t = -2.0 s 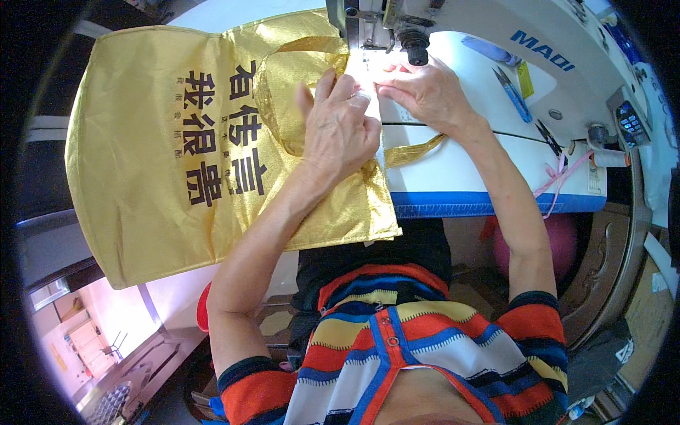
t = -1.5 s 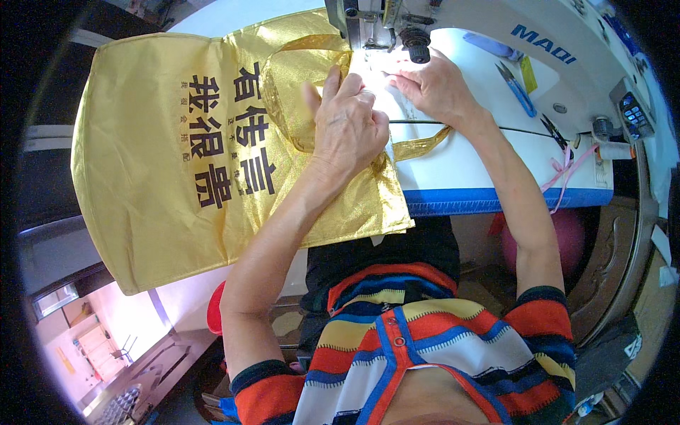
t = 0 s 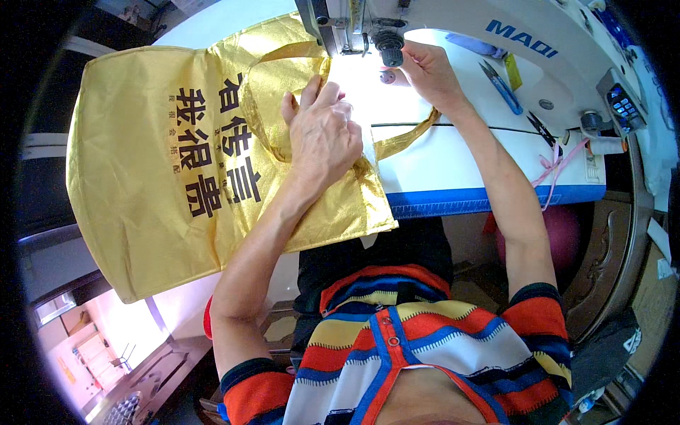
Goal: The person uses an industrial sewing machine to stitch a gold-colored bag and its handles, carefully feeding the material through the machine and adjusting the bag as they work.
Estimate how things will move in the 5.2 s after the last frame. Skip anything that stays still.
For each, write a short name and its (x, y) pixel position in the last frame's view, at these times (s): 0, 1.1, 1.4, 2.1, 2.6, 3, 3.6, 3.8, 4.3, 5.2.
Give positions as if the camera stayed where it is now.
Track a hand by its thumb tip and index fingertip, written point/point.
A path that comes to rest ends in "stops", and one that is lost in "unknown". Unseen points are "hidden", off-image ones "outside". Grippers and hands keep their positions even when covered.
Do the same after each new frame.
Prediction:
left hand: (345, 123)/(343, 115) (345, 129)/(348, 112) (344, 129)/(348, 113) (337, 131)/(342, 110) (332, 139)/(341, 116) (330, 142)/(341, 120) (340, 137)/(342, 120) (341, 135)/(342, 117) (342, 134)/(343, 114) (335, 122)/(335, 116)
right hand: (384, 53)/(387, 67) (383, 45)/(396, 62) (383, 46)/(395, 61) (385, 53)/(403, 70) (393, 68)/(411, 83) (399, 74)/(417, 90) (402, 73)/(409, 83) (397, 68)/(406, 79) (381, 94)/(401, 89) (383, 73)/(388, 72)

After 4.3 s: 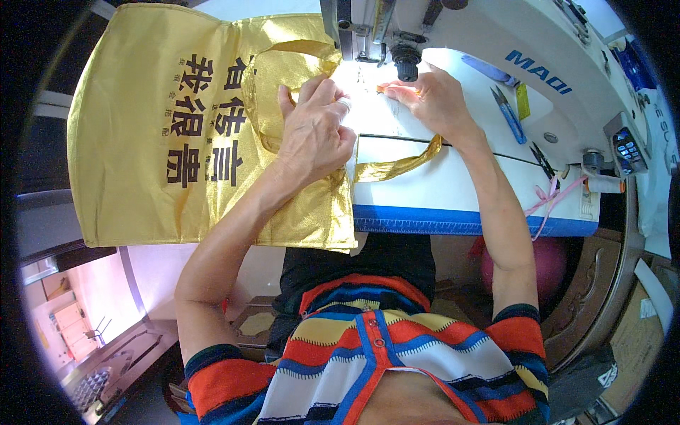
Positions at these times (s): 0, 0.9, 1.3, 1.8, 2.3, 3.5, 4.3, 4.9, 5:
left hand: (338, 128)/(344, 109) (334, 115)/(336, 110) (334, 118)/(337, 113) (343, 110)/(339, 98) (348, 113)/(338, 98) (350, 114)/(341, 99) (358, 120)/(344, 95) stops
right hand: (385, 93)/(406, 91) (389, 71)/(395, 72) (394, 67)/(398, 72) (397, 84)/(413, 86) (426, 117)/(432, 110) (641, 120)/(632, 120) (641, 146)/(636, 139) stops

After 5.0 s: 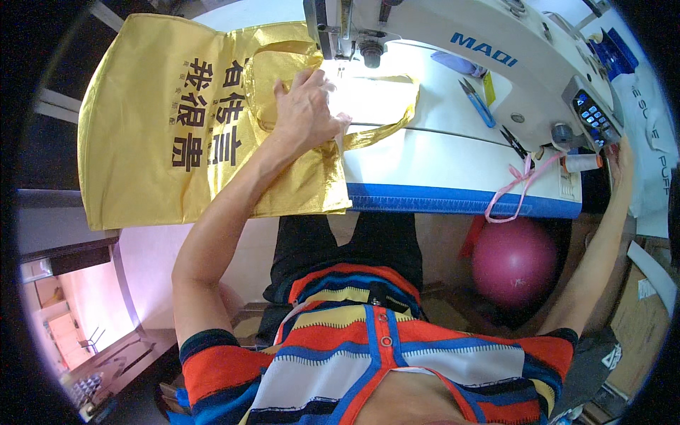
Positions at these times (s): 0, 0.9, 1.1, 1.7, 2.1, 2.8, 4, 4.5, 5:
white thread spool with orange core: (582, 163) (582, 163) (582, 163) (579, 169) (533, 227) hidden hidden hidden hidden
right hand: (619, 131)/(612, 127) (618, 129)/(612, 122) (615, 131)/(609, 124) (612, 140)/(608, 133) (614, 136)/(608, 130) (612, 134)/(607, 128) (620, 154)/(619, 151) (640, 156)/(637, 158) (634, 107)/(625, 105)

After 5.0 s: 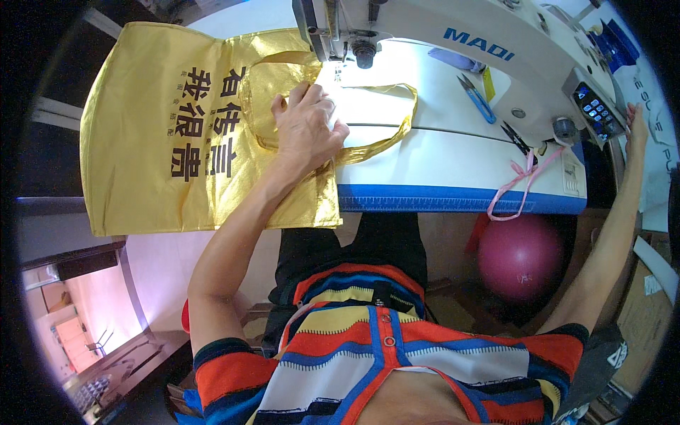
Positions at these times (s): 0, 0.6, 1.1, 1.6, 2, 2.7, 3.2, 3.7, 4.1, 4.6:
gold tote bag: (207, 130) (208, 133) (214, 130) (220, 132) (212, 131) (207, 134) (203, 138) (192, 136) (178, 137) (198, 139)
left hand: (337, 123)/(329, 107) (339, 121)/(329, 104) (325, 138)/(327, 116) (318, 135)/(324, 113) (305, 114)/(304, 110) (289, 99)/(292, 90) (281, 97)/(286, 89) (260, 93)/(268, 81) (236, 86)/(244, 74) (265, 112)/(267, 99)
right hand: (638, 104)/(629, 102) (625, 104)/(615, 105) (616, 108)/(609, 101) (618, 103)/(610, 102) (631, 121)/(632, 123) (438, 142)/(435, 137) (329, 92)/(320, 70) (269, 62)/(264, 49) (265, 46)/(269, 49) (364, 137)/(365, 137)

